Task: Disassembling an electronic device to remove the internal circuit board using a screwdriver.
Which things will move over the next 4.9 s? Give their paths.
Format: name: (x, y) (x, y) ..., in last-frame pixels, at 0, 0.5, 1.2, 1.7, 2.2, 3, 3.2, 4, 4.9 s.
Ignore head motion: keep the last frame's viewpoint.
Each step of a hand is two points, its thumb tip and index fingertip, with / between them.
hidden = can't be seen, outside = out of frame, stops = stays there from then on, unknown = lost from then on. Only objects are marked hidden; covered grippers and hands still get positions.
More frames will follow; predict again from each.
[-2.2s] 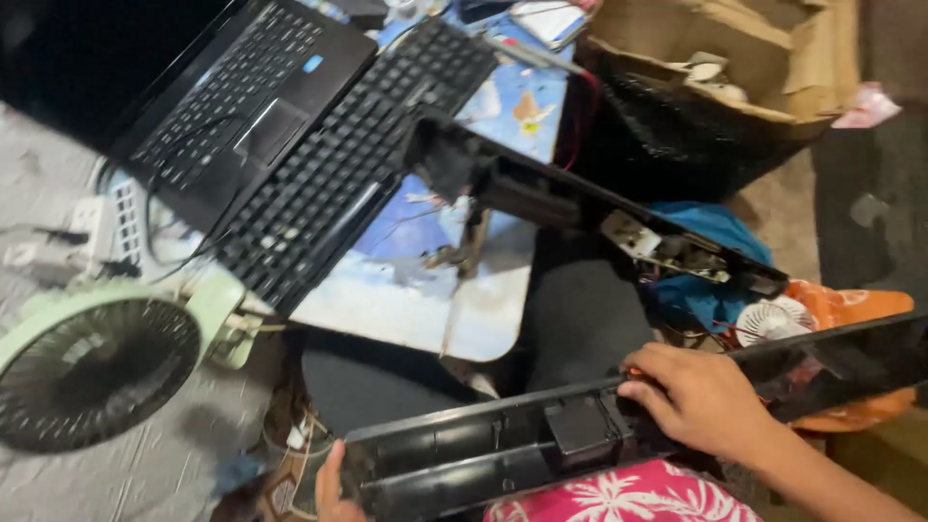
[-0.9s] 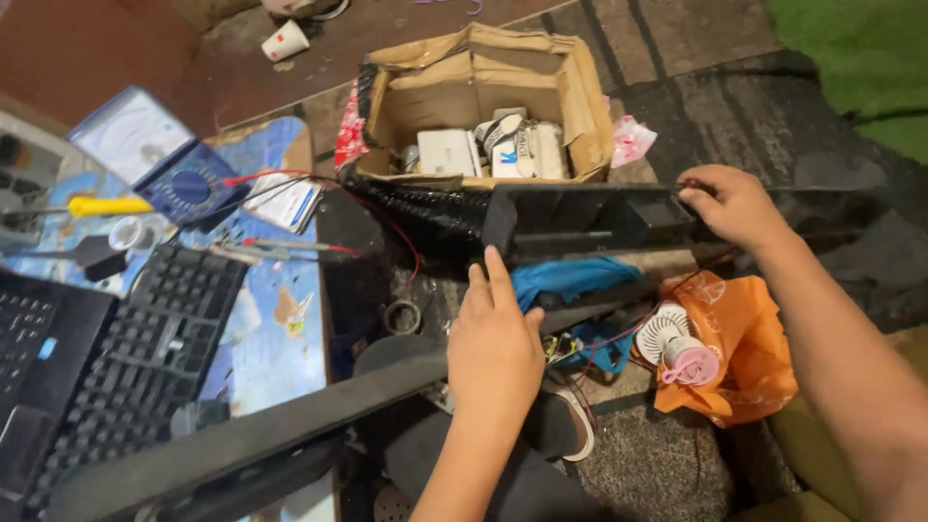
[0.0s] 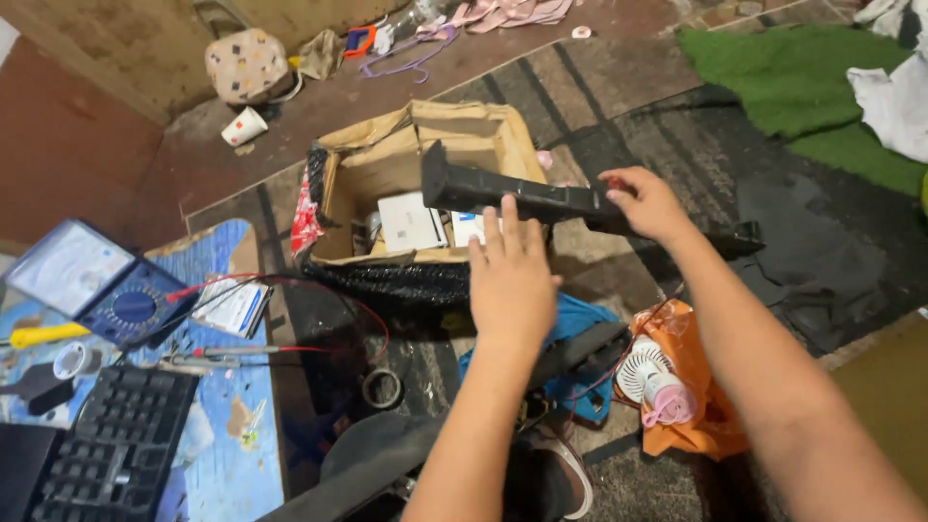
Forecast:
left hand: (558, 284)/(530, 226) (628, 381)/(598, 315) outside outside outside outside outside outside outside
right hand: (606, 192)/(601, 176) (604, 229)/(596, 207) (299, 456)/(295, 448) (280, 443)/(278, 440) outside outside outside outside unknown

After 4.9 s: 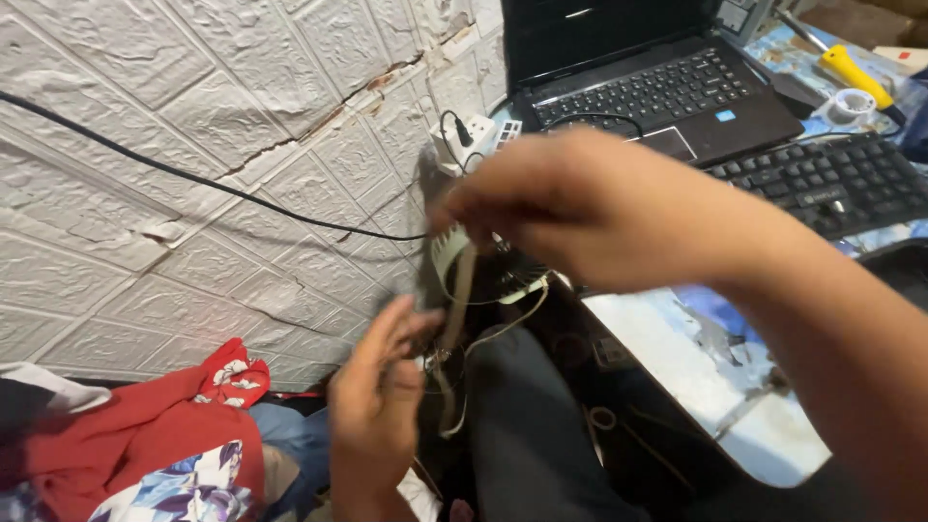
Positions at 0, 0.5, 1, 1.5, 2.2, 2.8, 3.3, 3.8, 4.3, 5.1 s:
white fan power cable: (454, 326) (376, 145) (423, 158) (433, 157) (436, 158) (426, 137) (432, 147) (435, 148) (434, 144) (437, 152)
left hand: (410, 362)/(406, 300) (367, 127)/(384, 121) (427, 155)/(419, 132) (428, 160)/(429, 142) (437, 145)/(432, 134) (400, 118)/(403, 114) (437, 150)/(404, 110) (457, 161)/(412, 126) (442, 153)/(410, 121) (459, 156)/(429, 133)
right hand: (492, 224)/(438, 227) (403, 102)/(407, 97) (425, 109)/(425, 107) (431, 111)/(424, 107) (433, 111)/(429, 108) (426, 116)/(427, 111) (415, 116)/(432, 110) (427, 113)/(434, 110) (426, 116)/(438, 113) (428, 107)/(431, 102)

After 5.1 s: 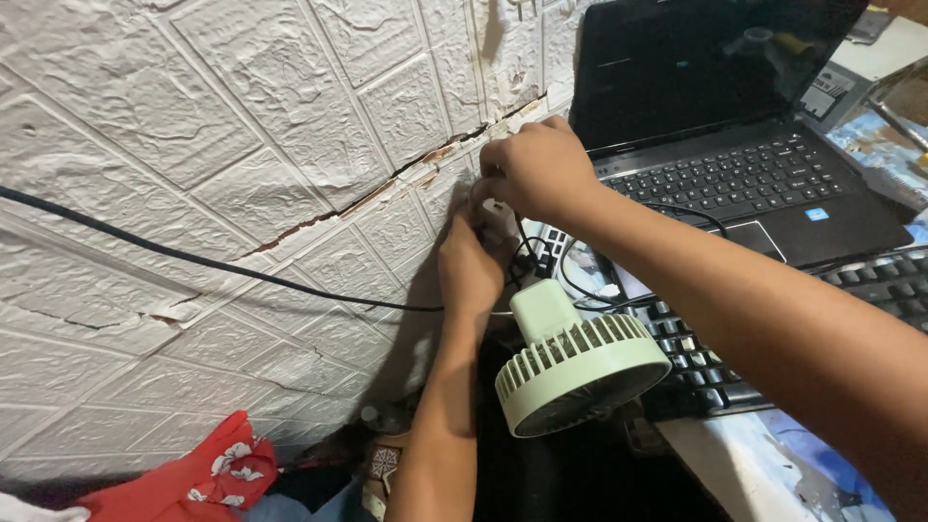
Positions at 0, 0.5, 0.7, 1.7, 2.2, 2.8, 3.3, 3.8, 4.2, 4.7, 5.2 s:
white fan power cable: (478, 215) (478, 221) (475, 221) (486, 221) (477, 213) (457, 447) stops
left hand: (517, 238)/(483, 208) (515, 239)/(480, 204) (513, 238)/(480, 204) (513, 223)/(497, 220) (510, 224)/(495, 208) (501, 257)/(480, 219) (370, 408)/(352, 405) outside outside outside outside
right hand: (488, 184)/(491, 179) (492, 188)/(486, 182) (493, 189)/(489, 182) (491, 200)/(495, 197) (490, 189)/(487, 167) (815, 303)/(794, 244) outside outside outside outside outside

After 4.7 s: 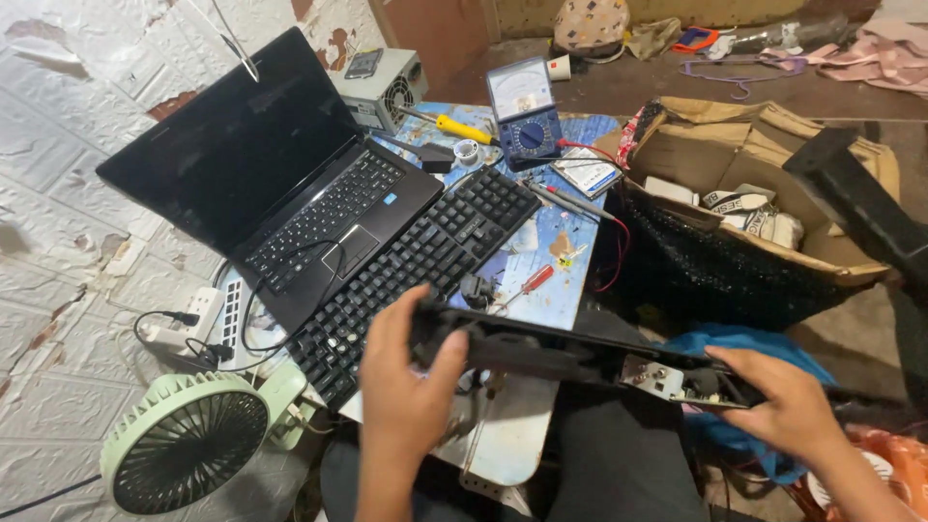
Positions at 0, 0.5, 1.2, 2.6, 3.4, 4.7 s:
black soundbar chassis with circuit boards: (652, 371) (594, 480) (566, 501) (557, 497) (568, 493) (571, 492)
brown-handled screwdriver: (483, 413) (483, 413) (483, 413) (501, 373) (743, 450) (707, 469)
left hand: (455, 338)/(433, 292) outside/(298, 521) outside outside/(550, 489) outside/(545, 482) outside/(554, 510)
right hand: (721, 410)/(709, 351) (707, 474)/(654, 410) outside/(567, 462) (536, 332)/(523, 322) (820, 448)/(796, 419) (732, 491)/(726, 455)

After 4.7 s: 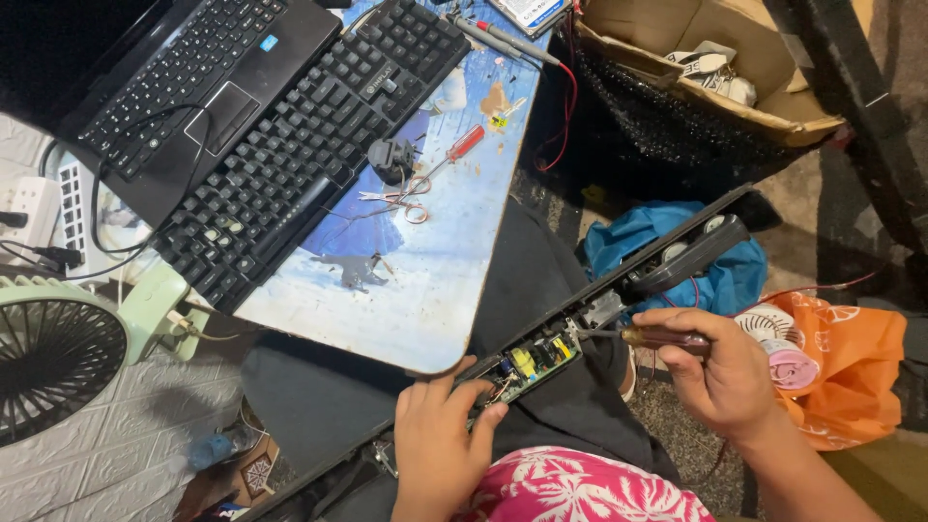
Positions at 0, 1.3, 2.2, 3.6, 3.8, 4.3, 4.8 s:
black soundbar chassis with circuit boards: (508, 370) (498, 376) (490, 392) (451, 411) (448, 411) (438, 418) (444, 412)
brown-handled screwdriver: (645, 335) (645, 326) hidden hidden hidden hidden (670, 283)
left hand: (499, 402)/(490, 388) (476, 425)/(476, 389) (416, 476)/(395, 464) (371, 473)/(381, 443) (378, 468)/(383, 451) (367, 471)/(380, 446) (399, 473)/(363, 412)
right hand: (666, 354)/(662, 320) (659, 342)/(667, 310) (556, 395)/(551, 369) (514, 409)/(510, 396) (514, 408)/(508, 397) (511, 417)/(506, 404) (670, 302)/(663, 261)

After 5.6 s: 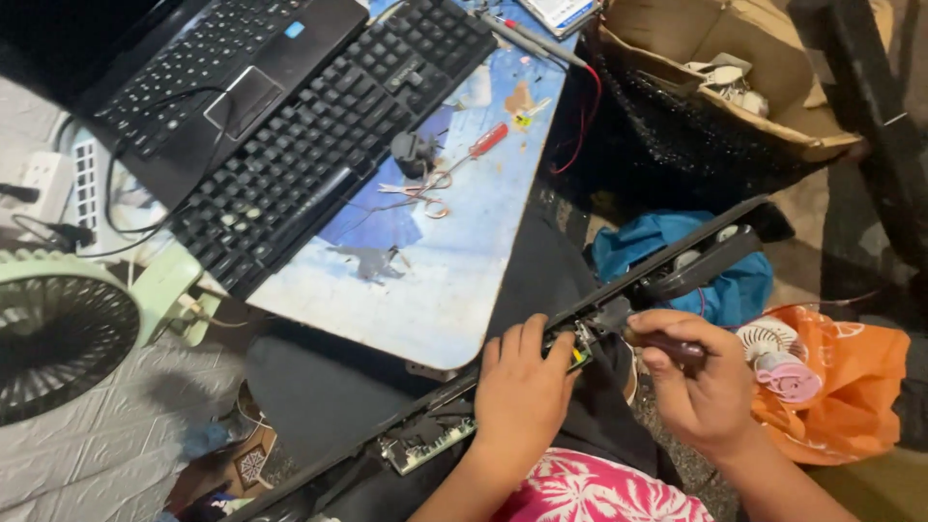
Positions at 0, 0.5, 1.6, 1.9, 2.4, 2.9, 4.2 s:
brown-handled screwdriver: (660, 344) (656, 336) (714, 387) (688, 382) (642, 374) (618, 373) (627, 383)
left hand: (574, 375)/(566, 339) (571, 371)/(566, 339) (676, 411)/(663, 418) (625, 391)/(640, 403) (553, 371)/(540, 377) (565, 376)/(557, 387) (578, 415)/(568, 428)
right hand: (656, 356)/(670, 328) (656, 349)/(671, 324) (779, 374)/(788, 336) (797, 356)/(796, 327) (724, 358)/(715, 347) (685, 357)/(679, 345) (660, 379)/(673, 356)

